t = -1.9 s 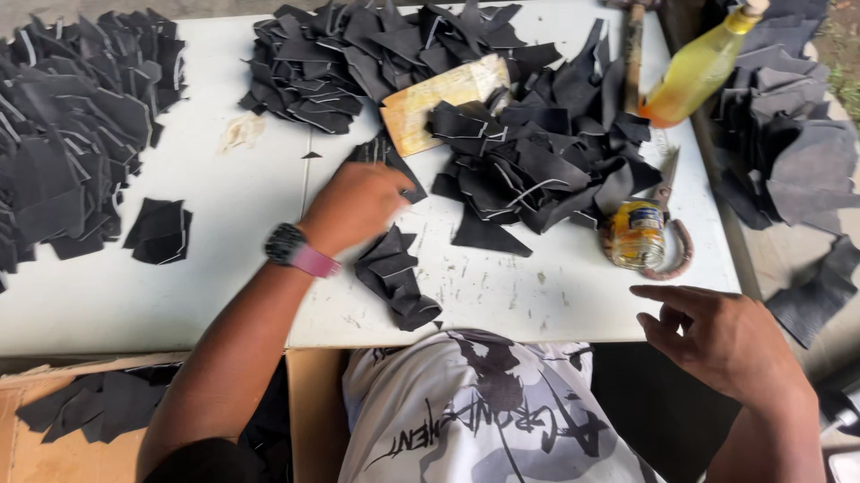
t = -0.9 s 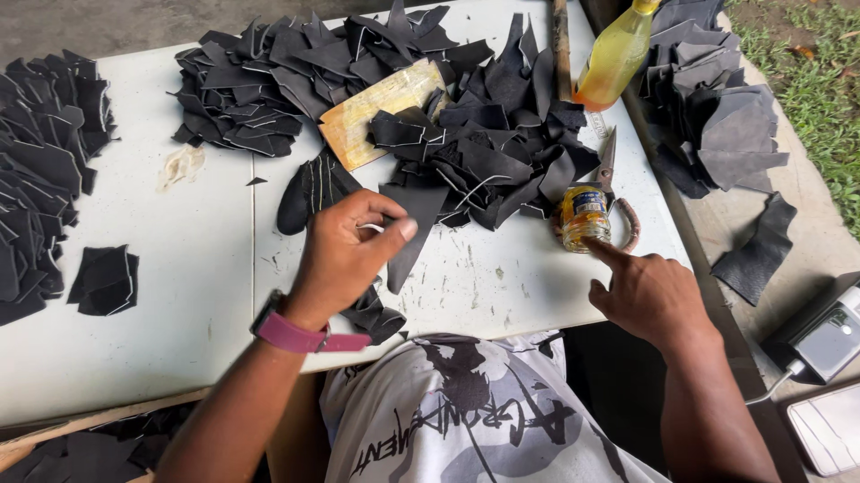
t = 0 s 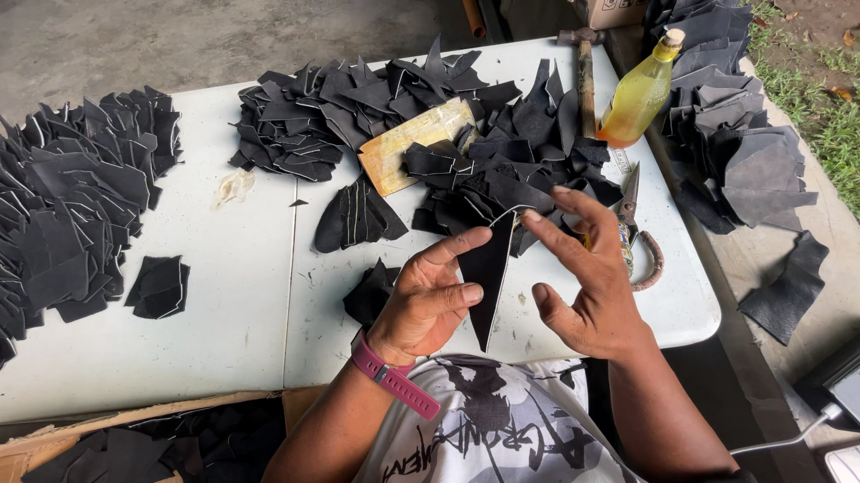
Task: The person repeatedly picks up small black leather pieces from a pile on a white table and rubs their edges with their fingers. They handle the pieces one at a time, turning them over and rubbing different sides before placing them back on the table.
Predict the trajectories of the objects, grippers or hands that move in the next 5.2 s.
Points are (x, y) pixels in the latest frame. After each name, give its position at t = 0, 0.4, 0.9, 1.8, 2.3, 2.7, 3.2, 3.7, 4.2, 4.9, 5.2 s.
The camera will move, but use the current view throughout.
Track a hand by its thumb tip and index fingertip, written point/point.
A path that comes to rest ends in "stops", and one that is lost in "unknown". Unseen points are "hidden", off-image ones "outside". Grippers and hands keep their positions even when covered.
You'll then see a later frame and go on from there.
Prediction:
triangular black leather piece: (488, 272) (484, 272) (478, 260) (480, 260) (483, 274) (479, 269) (430, 251) (320, 219) stops
long curved black leather strip: hidden hidden hidden hidden hidden hidden hidden hidden (416, 170) (448, 158) (450, 155)
left hand: (476, 293)/(488, 233) (471, 292)/(484, 231) (466, 275)/(478, 224) (472, 282)/(481, 227) (472, 294)/(486, 239) (469, 287)/(481, 232) (415, 260)/(421, 213) (317, 231)/(307, 227) (292, 236)/(323, 236) (442, 180)/(436, 167) (442, 167)/(440, 161)
right hand: (532, 294)/(528, 225) (537, 306)/(515, 251) (516, 348)/(489, 291) (512, 299)/(505, 253) (522, 262)/(523, 210) (518, 296)/(502, 249) (522, 343)/(504, 303) (521, 322)/(520, 272) (522, 327)/(521, 282) (627, 315)/(625, 282) (614, 309)/(608, 271)

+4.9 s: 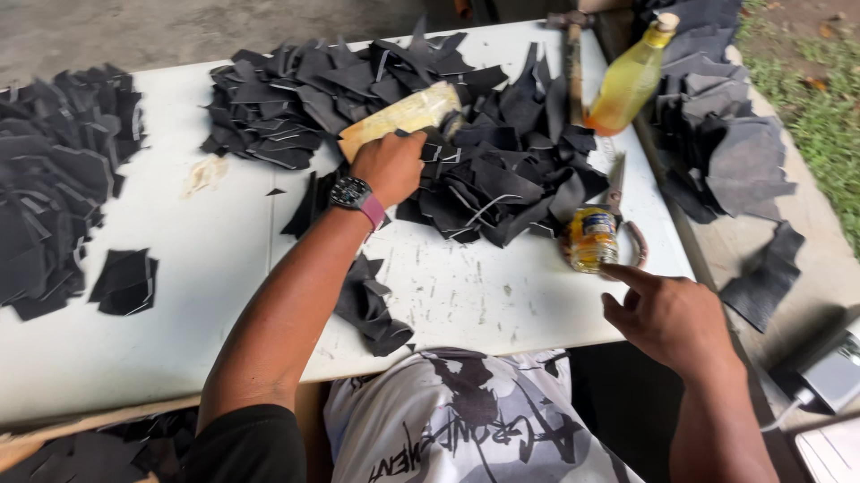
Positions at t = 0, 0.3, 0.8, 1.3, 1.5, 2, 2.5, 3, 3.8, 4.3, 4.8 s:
long curved black leather strip: (429, 142) (430, 139) (418, 148) (496, 225) (495, 235) (502, 248) (489, 218) (480, 215) (474, 236) (481, 262) (479, 263)
left hand: (423, 165)/(416, 152) (423, 151)/(420, 145) (410, 167)/(424, 142) (492, 236)/(493, 204) (489, 227)/(491, 197) (483, 265)/(471, 219) (485, 245)/(499, 219) (466, 228)/(487, 214) (471, 256)/(479, 199) (470, 282)/(486, 206) (467, 279)/(483, 205)
right hand: (610, 303)/(608, 269) (597, 296)/(591, 258) (592, 292)/(590, 261) (499, 260)/(564, 180) (501, 268)/(563, 183) (546, 218)/(605, 143) (525, 239)/(569, 170) (505, 255)/(549, 184) (533, 265)/(542, 197) (521, 268)/(511, 202) (527, 288)/(511, 239)

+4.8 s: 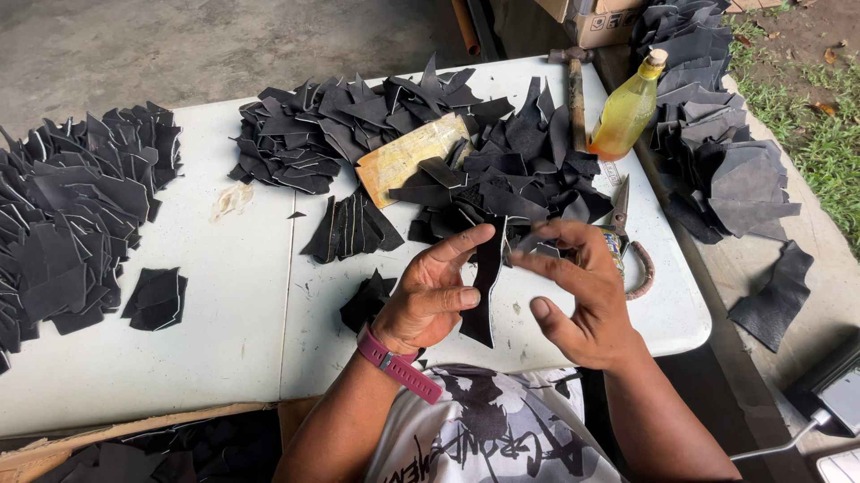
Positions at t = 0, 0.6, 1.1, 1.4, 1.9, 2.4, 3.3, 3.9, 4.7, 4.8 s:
long curved black leather strip: (484, 282) (479, 285) (480, 275) (477, 278) (477, 249) (469, 251) (468, 246) (470, 255) stops
left hand: (474, 299)/(490, 230) (469, 301)/(490, 232) (468, 295)/(487, 227) (466, 293)/(486, 225) (473, 275)/(475, 222) (471, 280)/(466, 203) (466, 281)/(467, 196) (462, 282)/(471, 208) stops
right hand: (531, 307)/(515, 262) (522, 303)/(510, 242) (505, 325)/(497, 272) (507, 323)/(501, 269) (534, 327)/(503, 255) (508, 331)/(492, 273) (522, 353)/(495, 302) (535, 347)/(509, 287) (500, 352)/(493, 304) (506, 381)/(490, 339)

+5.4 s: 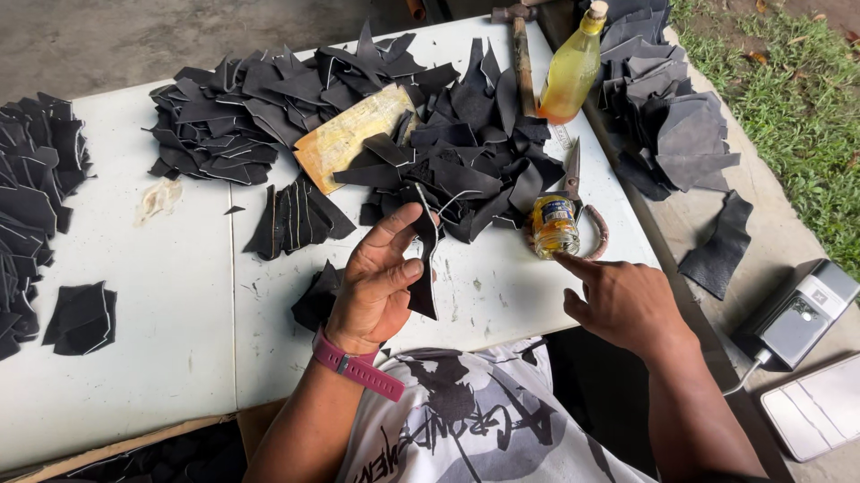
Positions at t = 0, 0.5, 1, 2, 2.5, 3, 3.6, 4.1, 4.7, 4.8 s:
long curved black leather strip: (423, 251) (442, 261) (446, 260) (443, 266) (436, 253) (435, 253) (421, 240) (392, 259) (396, 280) (399, 280)
left hand: (420, 267)/(417, 209) (440, 276)/(442, 208) (441, 279)/(447, 208) (443, 283)/(443, 211) (437, 274)/(434, 202) (433, 270)/(430, 199) (418, 256)/(411, 188) (403, 280)/(385, 216) (401, 303)/(392, 236) (404, 303)/(397, 237)
right hand: (570, 299)/(556, 252) (541, 311)/(520, 264) (496, 329)/(466, 279) (483, 293)/(462, 240) (484, 320)/(461, 268) (475, 310)/(454, 268) (475, 351)/(444, 322) (471, 268)/(473, 200) (432, 294)/(407, 228) (436, 290)/(413, 224)

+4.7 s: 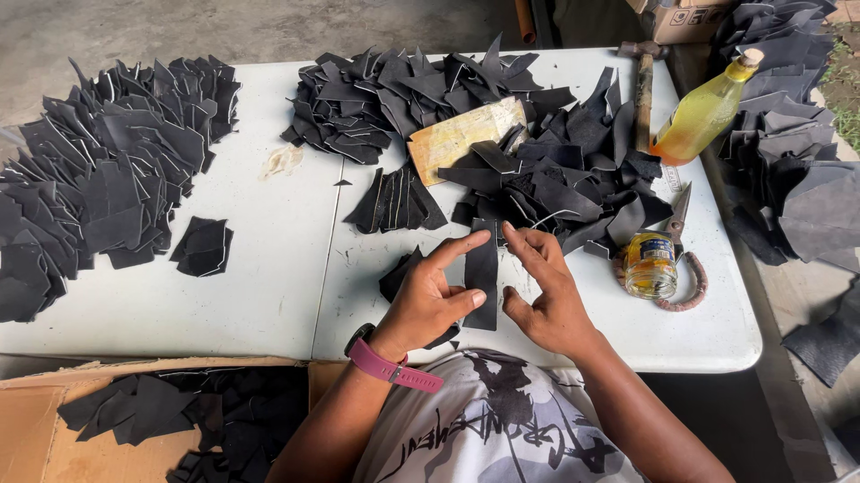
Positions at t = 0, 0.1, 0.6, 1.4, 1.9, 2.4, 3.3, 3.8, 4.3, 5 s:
long curved black leather strip: (481, 274) (484, 275) (499, 290) (474, 258) (473, 253) (472, 250) (378, 258) (406, 293) stops
left hand: (480, 297)/(485, 233) (483, 297)/(490, 235) (490, 308)/(495, 237) (469, 252)/(455, 213) (465, 230)/(458, 215) (460, 221)/(455, 214) (368, 271)/(370, 267) (373, 314)/(388, 309) (581, 283)/(552, 203) (459, 97)/(498, 46)
right hand: (509, 297)/(504, 228) (514, 293)/(510, 225) (538, 276)/(577, 202) (485, 308)/(530, 218) (483, 300)/(524, 218) (481, 299)/(522, 216) (524, 299)/(556, 234) (532, 317)/(554, 253) (634, 288)/(644, 204) (594, 335)/(581, 207)

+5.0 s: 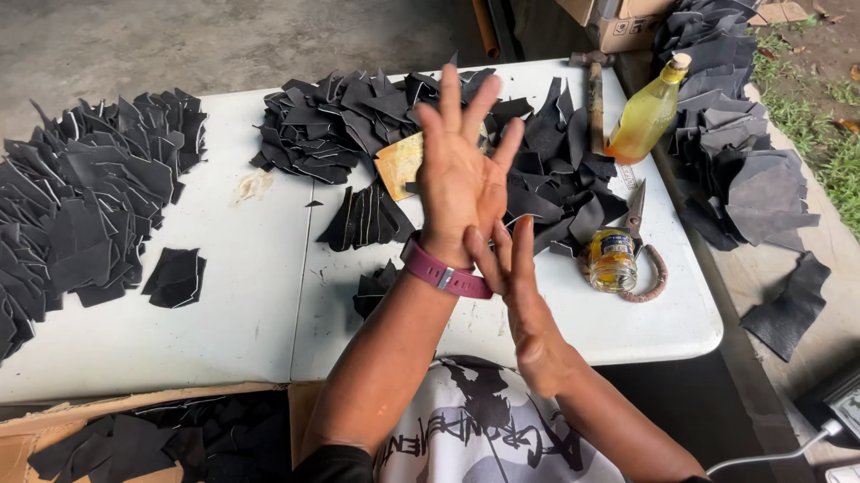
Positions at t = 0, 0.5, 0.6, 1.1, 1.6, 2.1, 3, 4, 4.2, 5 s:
tapered black leather piece: (430, 186) (430, 186) (430, 186) (445, 193) (463, 204) (492, 234) (508, 267) (524, 290) (520, 289) (517, 262)
left hand: (412, 116)/(449, 66) (501, 169)/(494, 115) (455, 136)/(479, 97) (437, 202)/(431, 191) (461, 206)/(468, 196) (486, 237)/(481, 206) (500, 272)/(499, 241) (513, 288)/(525, 249) (508, 284)/(520, 245) (503, 281)/(514, 220)
right hand: (547, 336)/(535, 214) (539, 261)/(569, 155) (523, 273)/(561, 169) (582, 300)/(622, 237) (606, 311)/(632, 241) (626, 351)/(616, 297) (623, 330)/(616, 284) (565, 310)/(559, 249) (564, 317)/(552, 263) (540, 342)/(524, 291)

